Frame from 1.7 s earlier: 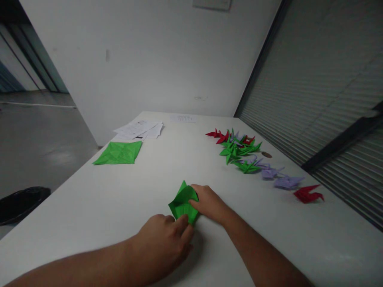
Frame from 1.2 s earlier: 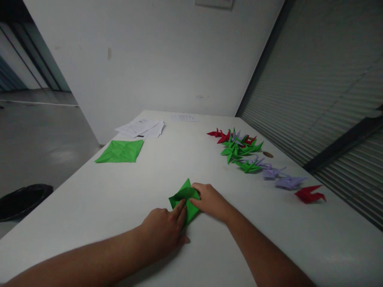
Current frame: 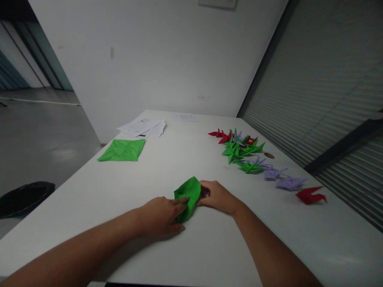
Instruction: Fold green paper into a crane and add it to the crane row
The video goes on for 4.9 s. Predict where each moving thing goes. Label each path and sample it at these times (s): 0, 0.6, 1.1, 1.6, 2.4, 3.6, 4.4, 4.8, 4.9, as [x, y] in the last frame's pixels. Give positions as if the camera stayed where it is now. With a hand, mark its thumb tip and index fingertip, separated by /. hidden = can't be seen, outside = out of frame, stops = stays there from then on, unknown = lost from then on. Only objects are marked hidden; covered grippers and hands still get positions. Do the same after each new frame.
partly folded green paper crane: [188, 198] [188, 195] [187, 194] [189, 193] [191, 195] [191, 196] [193, 191] [191, 188] [191, 188]
left hand: [180, 229]/[184, 210] [177, 224]/[184, 211] [184, 218]/[186, 215] [185, 223]/[192, 214] [183, 223]/[190, 215] [183, 231]/[186, 222] [179, 219]/[179, 216] [181, 215]/[179, 216] [181, 214]/[178, 215]
right hand: [197, 204]/[197, 196] [194, 199]/[192, 179] [195, 198]/[190, 181] [195, 190]/[198, 189] [204, 183]/[206, 186] [205, 184]/[206, 188] [203, 179]/[205, 176] [197, 193]/[194, 192] [195, 198]/[188, 196]

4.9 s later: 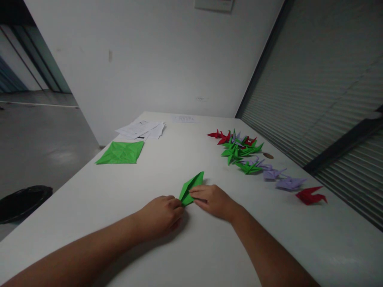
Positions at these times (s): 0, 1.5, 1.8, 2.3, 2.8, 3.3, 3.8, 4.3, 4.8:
left hand: [180, 217]/[178, 219] [172, 209]/[182, 195] [171, 212]/[182, 196] [172, 208]/[181, 197] [171, 211]/[184, 198] [171, 216]/[183, 203] [172, 222]/[184, 206] [175, 225]/[186, 207] [175, 218]/[186, 199]
right hand: [195, 201]/[188, 199] [197, 204]/[183, 201] [196, 202]/[183, 201] [191, 208]/[185, 201] [189, 214]/[184, 199] [193, 215]/[185, 198] [200, 204]/[186, 197] [193, 213]/[183, 209] [194, 216]/[183, 212]

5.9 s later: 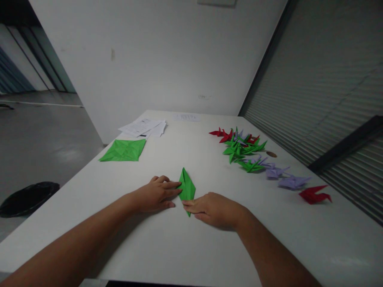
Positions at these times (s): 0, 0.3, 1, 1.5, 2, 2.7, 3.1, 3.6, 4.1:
partly folded green paper crane: [187, 190] [187, 194] [187, 203] [187, 204] [187, 204] [189, 201] [187, 194] [184, 191] [184, 188]
left hand: [174, 206]/[183, 192] [175, 205]/[184, 187] [175, 203]/[183, 187] [176, 202]/[183, 186] [175, 202]/[183, 185] [178, 201]/[185, 193] [182, 194]/[179, 179] [184, 188]/[177, 179] [182, 186]/[174, 181]
right hand: [196, 217]/[180, 210] [198, 220]/[183, 217] [205, 234]/[188, 231] [207, 239]/[187, 233] [201, 228]/[186, 222] [192, 198]/[187, 185] [191, 188]/[191, 177] [188, 187]/[191, 177] [188, 187]/[193, 180]

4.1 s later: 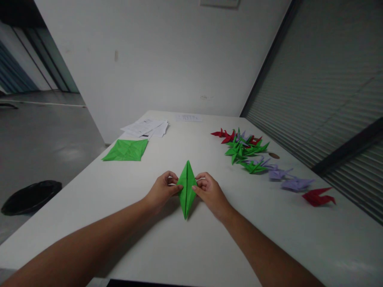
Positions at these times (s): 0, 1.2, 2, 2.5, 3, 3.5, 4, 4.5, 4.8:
partly folded green paper crane: [187, 189] [187, 197] [191, 197] [188, 192] [187, 190] [187, 191] [186, 192] [186, 195] [186, 196]
left hand: [186, 186]/[177, 181] [185, 192]/[179, 190] [188, 189]/[186, 191] [185, 191]/[181, 188] [185, 189]/[179, 186] [185, 190]/[180, 188] [187, 191]/[180, 186] [189, 191]/[179, 178] [188, 192]/[178, 179]
right hand: [191, 187]/[196, 181] [189, 190]/[195, 193] [185, 190]/[192, 195] [190, 190]/[196, 182] [190, 190]/[194, 192] [190, 191]/[194, 195] [188, 191]/[192, 195] [188, 191]/[193, 185] [190, 189]/[195, 184]

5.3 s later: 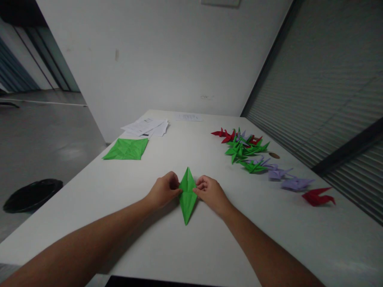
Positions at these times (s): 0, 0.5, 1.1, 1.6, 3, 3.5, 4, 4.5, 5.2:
partly folded green paper crane: [187, 194] [189, 198] [189, 199] [189, 201] [189, 201] [187, 192] [191, 197] [193, 202] [193, 203]
left hand: [181, 191]/[178, 185] [184, 204]/[190, 212] [182, 203]/[191, 208] [183, 207]/[192, 215] [178, 221]/[186, 229] [178, 210]/[183, 201] [182, 216]/[189, 198] [183, 226]/[190, 202] [181, 229]/[190, 203]
right hand: [193, 190]/[197, 187] [196, 195]/[196, 193] [197, 193]/[195, 192] [195, 197]/[193, 199] [197, 197]/[192, 198] [199, 200]/[192, 204] [197, 195]/[195, 197] [194, 198]/[191, 196] [194, 201]/[192, 203]

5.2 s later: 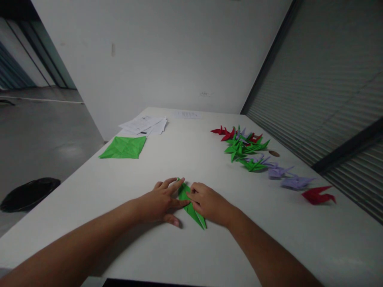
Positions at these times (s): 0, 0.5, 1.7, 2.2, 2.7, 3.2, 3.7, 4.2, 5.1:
partly folded green paper crane: [191, 203] [190, 203] [191, 202] [189, 202] [188, 203] [185, 204] [186, 201] [186, 195] [186, 203]
left hand: [178, 230]/[188, 202] [176, 226]/[185, 198] [183, 207]/[191, 205] [181, 203]/[187, 203] [180, 206]/[185, 203] [178, 212]/[187, 201] [179, 198]/[188, 194] [187, 194]/[184, 186] [182, 203]/[188, 203]
right hand: [192, 201]/[189, 203] [195, 208]/[196, 210] [201, 203]/[192, 208] [200, 208]/[192, 209] [198, 211]/[189, 208] [190, 207]/[184, 207] [187, 211]/[183, 188] [186, 195]/[186, 182] [195, 201]/[188, 195]

